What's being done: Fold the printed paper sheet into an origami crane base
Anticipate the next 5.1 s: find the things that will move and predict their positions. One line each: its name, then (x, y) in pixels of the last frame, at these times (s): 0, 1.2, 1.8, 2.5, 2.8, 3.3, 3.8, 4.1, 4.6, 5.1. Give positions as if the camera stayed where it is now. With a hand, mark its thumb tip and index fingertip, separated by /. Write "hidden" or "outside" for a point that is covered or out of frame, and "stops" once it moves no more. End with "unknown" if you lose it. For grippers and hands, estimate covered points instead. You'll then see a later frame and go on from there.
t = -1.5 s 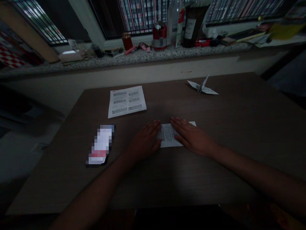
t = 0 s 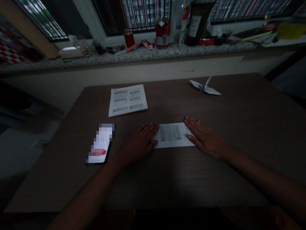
folded printed paper sheet: (172, 135) (166, 126) (166, 126) (163, 127) (162, 129) (163, 128) (168, 130) (168, 131) (166, 130) (165, 131)
left hand: (156, 142)/(160, 126) (168, 150)/(168, 130) (167, 149)/(169, 132) (168, 148)/(170, 133) (166, 145)/(170, 135) (165, 140)/(168, 136) (167, 148)/(171, 141) (169, 152)/(173, 143) stops

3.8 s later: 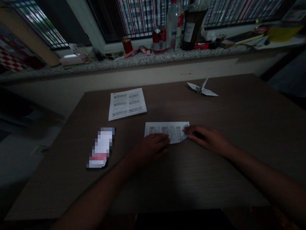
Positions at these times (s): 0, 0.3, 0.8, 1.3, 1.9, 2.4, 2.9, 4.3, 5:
left hand: (167, 150)/(171, 143) (169, 154)/(173, 145) (169, 155)/(173, 147) (169, 155)/(172, 147) (165, 155)/(172, 146) (164, 155)/(173, 146) (165, 155)/(174, 146) (169, 156)/(174, 143) (168, 157)/(176, 146)
right hand: (190, 138)/(185, 134) (186, 129)/(184, 130) (174, 125)/(174, 124) stops

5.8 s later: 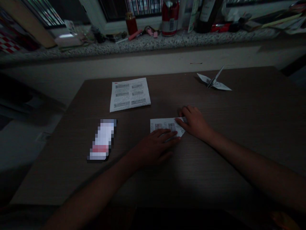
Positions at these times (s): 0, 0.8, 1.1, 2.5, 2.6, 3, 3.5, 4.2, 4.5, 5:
folded printed paper sheet: (169, 128) (176, 129) (176, 128) (169, 127) stops
right hand: (177, 119)/(180, 117) (199, 138)/(189, 133) (199, 136)/(190, 132) (177, 120)/(179, 117) stops

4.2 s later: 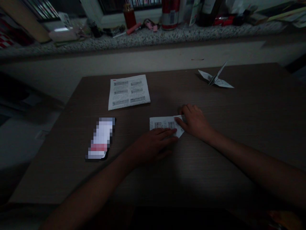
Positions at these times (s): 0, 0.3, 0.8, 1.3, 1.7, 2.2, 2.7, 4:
right hand: (176, 118)/(179, 115) (176, 118)/(179, 115) (176, 119)/(179, 116) (176, 119)/(178, 115) (180, 122)/(178, 113) (186, 156)/(178, 133) (190, 145)/(182, 126) (192, 131)/(188, 112)

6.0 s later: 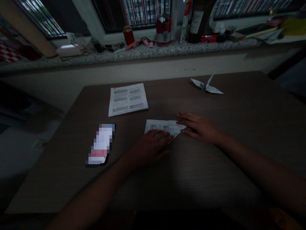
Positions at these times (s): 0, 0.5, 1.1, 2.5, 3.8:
folded printed paper sheet: (164, 128) (161, 127) (163, 124) (169, 124) (169, 130)
left hand: (169, 152)/(174, 138) (164, 140)/(167, 136) (161, 140)/(165, 136) (156, 129)/(159, 125) (165, 140)/(169, 132)
right hand: (183, 132)/(175, 123) (181, 136)/(174, 128) (184, 132)/(179, 126) (185, 120)/(188, 116) (191, 146)/(181, 137)

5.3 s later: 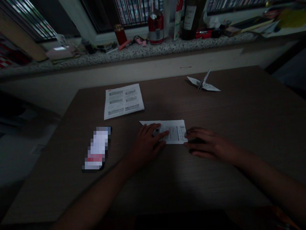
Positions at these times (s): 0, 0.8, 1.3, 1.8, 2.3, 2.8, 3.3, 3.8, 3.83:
left hand: (163, 142)/(169, 132) (163, 143)/(168, 131) (163, 142)/(168, 131) (163, 141)/(169, 131) (164, 142)/(168, 131) (163, 144)/(167, 133) (163, 149)/(169, 141) stops
right hand: (194, 153)/(184, 147) (187, 164)/(176, 144) (196, 154)/(183, 145) (189, 145)/(182, 142) (186, 139)/(182, 138) (173, 124)/(174, 125) (170, 122)/(171, 122) stops

